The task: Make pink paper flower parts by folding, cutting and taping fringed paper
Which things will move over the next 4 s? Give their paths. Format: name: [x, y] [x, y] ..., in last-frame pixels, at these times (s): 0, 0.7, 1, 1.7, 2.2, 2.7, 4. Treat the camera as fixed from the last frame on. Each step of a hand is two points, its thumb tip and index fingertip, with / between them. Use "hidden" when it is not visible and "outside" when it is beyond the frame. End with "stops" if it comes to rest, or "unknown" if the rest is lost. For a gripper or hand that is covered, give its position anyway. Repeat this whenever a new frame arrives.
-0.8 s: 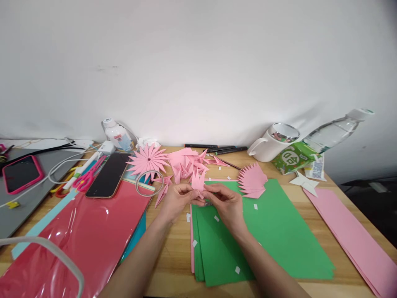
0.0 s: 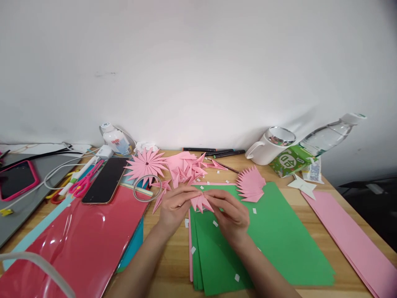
small pink paper petal cluster: [200, 201] [196, 187] [194, 187] [192, 188] [183, 182] [185, 183] [190, 184]
folded pink paper petal: [216, 166] [216, 166] [216, 166] [216, 166] [213, 166] [212, 172] [201, 186]
left hand: [194, 195]/[204, 196] [204, 196]/[200, 201] [203, 197]/[200, 199] [202, 197]/[200, 196] [193, 186]/[189, 190] [195, 188]/[193, 190] [199, 192]/[197, 192]
right hand: [210, 200]/[202, 199] [203, 197]/[199, 191] [200, 199]/[197, 188] [198, 200]/[194, 192] [217, 164]/[214, 159] [219, 171]/[212, 166] [198, 196]/[201, 190]

